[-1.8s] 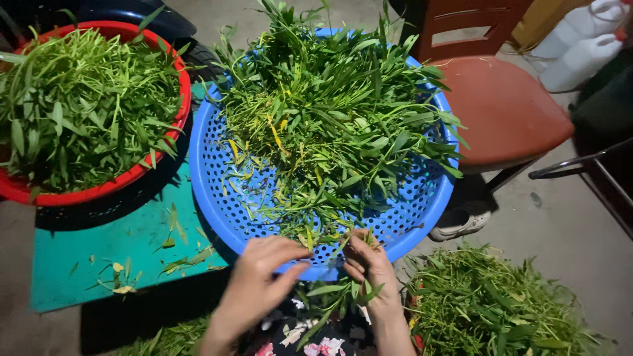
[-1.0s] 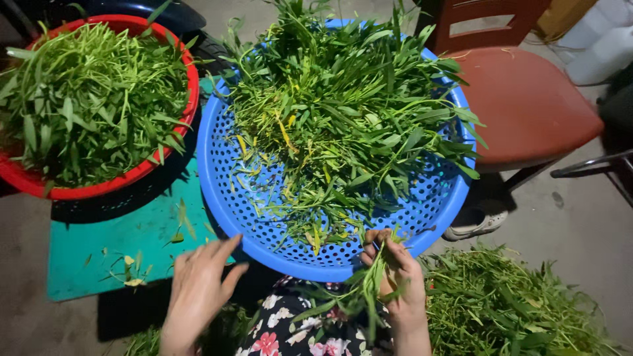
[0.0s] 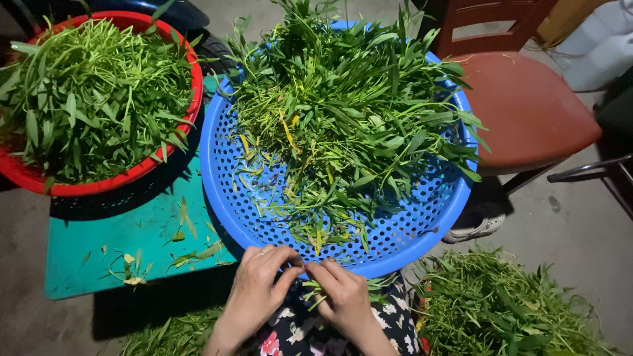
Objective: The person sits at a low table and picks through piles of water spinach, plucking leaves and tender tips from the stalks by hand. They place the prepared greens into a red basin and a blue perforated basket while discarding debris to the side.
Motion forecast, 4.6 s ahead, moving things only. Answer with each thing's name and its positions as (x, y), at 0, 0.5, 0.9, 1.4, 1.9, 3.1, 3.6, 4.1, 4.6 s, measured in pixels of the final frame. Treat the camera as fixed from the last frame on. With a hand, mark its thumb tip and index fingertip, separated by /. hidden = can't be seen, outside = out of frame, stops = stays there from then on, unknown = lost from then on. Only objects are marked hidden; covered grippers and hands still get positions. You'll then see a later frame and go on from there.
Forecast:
bunch of plucked water spinach tips: (346, 291) (376, 290) (384, 283) (363, 275) (352, 261) (366, 265) (363, 272) (360, 267) (367, 279)
leafy water spinach stalk: hidden hidden (326, 206) (318, 223) (312, 245) (342, 243) (341, 237) (340, 237) hidden
left hand: (302, 270)/(297, 264) (280, 237)/(279, 220) (283, 221)/(283, 211) (265, 243)/(272, 236) (283, 254)/(289, 247) (351, 237)/(347, 220) (334, 219)/(333, 209) (330, 233)/(325, 228) (273, 267)/(267, 255)
right hand: (317, 289)/(310, 266) (388, 249)/(382, 249) (399, 243)/(389, 245) (350, 254)/(349, 247) (330, 245)/(330, 240) (362, 226)/(358, 223) (354, 247)/(354, 243) (355, 241)/(353, 239) (372, 238)/(368, 234)

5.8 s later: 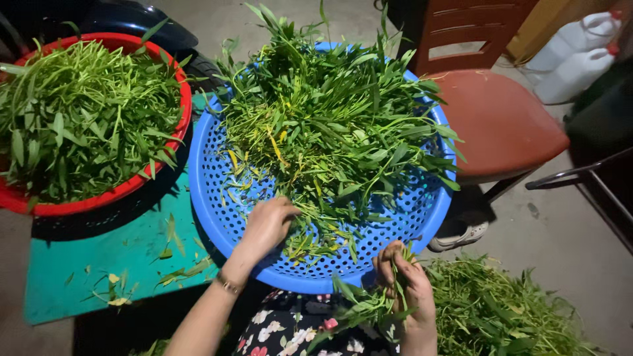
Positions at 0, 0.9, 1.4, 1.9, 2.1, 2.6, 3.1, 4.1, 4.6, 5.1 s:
bunch of plucked water spinach tips: (381, 297) (352, 280) (376, 278) (378, 269) (385, 267) (346, 264) (363, 270) (376, 278) (350, 264) (363, 270)
left hand: (295, 219)/(300, 210) (288, 243)/(286, 239) (272, 236)/(276, 233) (283, 229)/(281, 230) (288, 230)/(284, 231) (309, 245)/(304, 242) (256, 278)/(258, 264) (292, 215)/(291, 208) (303, 238)/(305, 232) (277, 247)/(276, 228)
right hand: (400, 250)/(390, 258) (335, 263)/(340, 246) (383, 232)/(377, 227) (372, 238)/(360, 234) (371, 239)/(370, 231) (328, 245)/(327, 244) (378, 226)/(374, 220) (365, 249)/(367, 242) (335, 245)/(337, 237) (350, 242)/(351, 241)

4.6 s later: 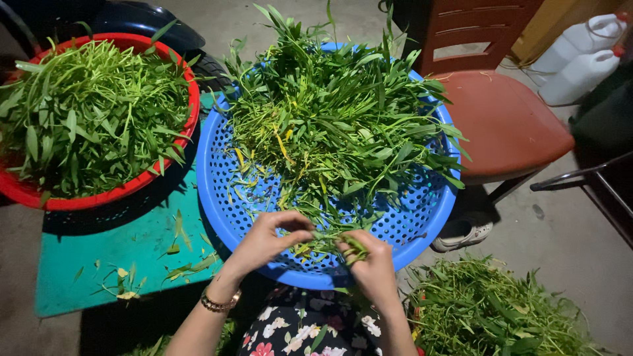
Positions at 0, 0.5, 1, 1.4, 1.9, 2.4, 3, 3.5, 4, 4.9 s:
bunch of plucked water spinach tips: (354, 262) (367, 268) (350, 278) (339, 301) (373, 306) (368, 289) (354, 281) (353, 306) (396, 300) (385, 297)
left hand: (308, 235)/(310, 229) (282, 244)/(281, 226) (322, 251)/(317, 248) (302, 298)/(298, 291) (285, 258)/(282, 253) (308, 242)/(307, 239) (311, 266)/(310, 259) (299, 305)/(302, 297) (316, 241)/(309, 238) (317, 238)/(317, 230)
right hand: (340, 243)/(341, 235) (354, 240)/(355, 240) (340, 262)/(340, 242) (321, 317)/(311, 288) (382, 268)/(378, 273) (363, 269)/(358, 260) (343, 271)/(339, 249) (351, 277)/(348, 274) (408, 267)/(401, 270) (372, 282)/(371, 271)

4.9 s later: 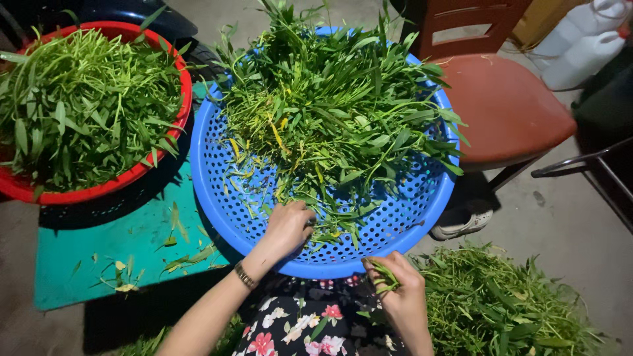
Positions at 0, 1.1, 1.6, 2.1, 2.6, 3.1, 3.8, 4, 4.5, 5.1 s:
bunch of plucked water spinach tips: (384, 285) (355, 249) (367, 251) (342, 252) (401, 243) (392, 269) (398, 285) (371, 277) (354, 267) (369, 285)
left hand: (316, 228)/(315, 220) (295, 224)/(292, 221) (287, 225)/(286, 222) (304, 234)/(302, 230) (273, 228)/(275, 218) (310, 221)/(311, 213) (301, 203)/(304, 196) (307, 226)/(305, 220) (315, 248)/(312, 243) (319, 238)/(321, 232)
right hand: (371, 270)/(370, 259) (338, 229)/(342, 229) (345, 236)/(344, 225) (329, 250)/(319, 227) (416, 205)/(410, 203) (411, 229)/(403, 226) (411, 246)/(401, 249) (358, 252)/(359, 245) (338, 260)/(340, 234) (383, 240)/(378, 234)

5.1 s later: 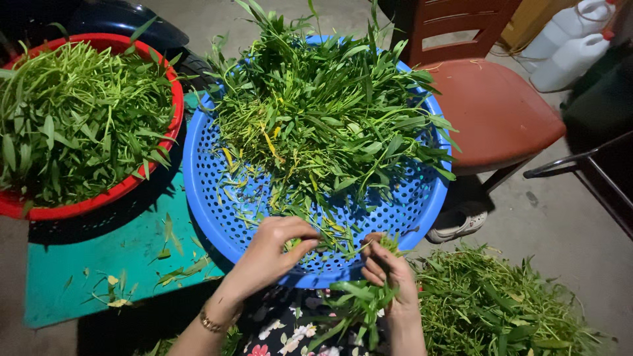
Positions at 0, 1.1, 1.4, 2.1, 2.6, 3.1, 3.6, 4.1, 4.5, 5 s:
bunch of plucked water spinach tips: (366, 292) (391, 298) (399, 304) (336, 294) (371, 294) (350, 300) (381, 295) (382, 290) (376, 285) (347, 252)
left hand: (315, 246)/(316, 239) (286, 227)/(290, 216) (298, 216)/(300, 212) (302, 277)/(298, 271) (325, 253)/(323, 242) (325, 288)/(322, 279) (284, 228)/(280, 218) (304, 162)/(301, 153) (309, 201)/(306, 194) (305, 236)/(307, 222)
right hand: (379, 245)/(374, 239) (415, 256)/(406, 257) (408, 264)/(404, 260) (326, 276)/(326, 266) (381, 249)/(373, 246) (340, 280)/(337, 282) (400, 260)/(393, 260) (392, 259)/(383, 260) (368, 262)/(372, 253) (334, 246)/(330, 217)

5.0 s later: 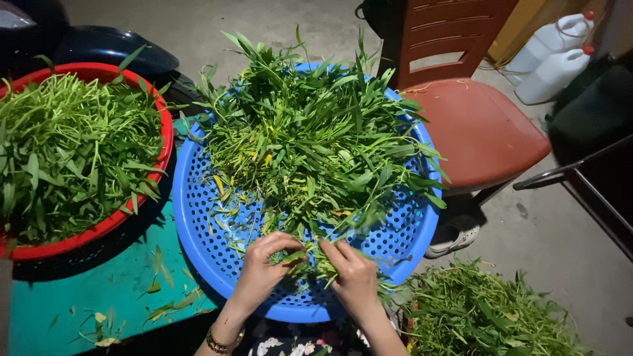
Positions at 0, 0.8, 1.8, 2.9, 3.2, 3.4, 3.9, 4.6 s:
bunch of plucked water spinach tips: (341, 277) (362, 303) (374, 306) (346, 302) (381, 317) (366, 320) (364, 317) (322, 253)
left hand: (298, 261)/(299, 247) (340, 281)/(336, 266) (284, 254)/(280, 248) (312, 282)/(310, 275) (303, 270)/(306, 247) (335, 287)/(333, 273) (317, 265)/(315, 262) (330, 266)/(328, 223)
right hand: (328, 270)/(323, 241) (361, 261)/(356, 260) (395, 265)/(388, 268) (329, 282)/(326, 267) (395, 262)/(388, 262) (374, 268)/(365, 266) (381, 262)/(373, 261) (389, 227)/(346, 204)

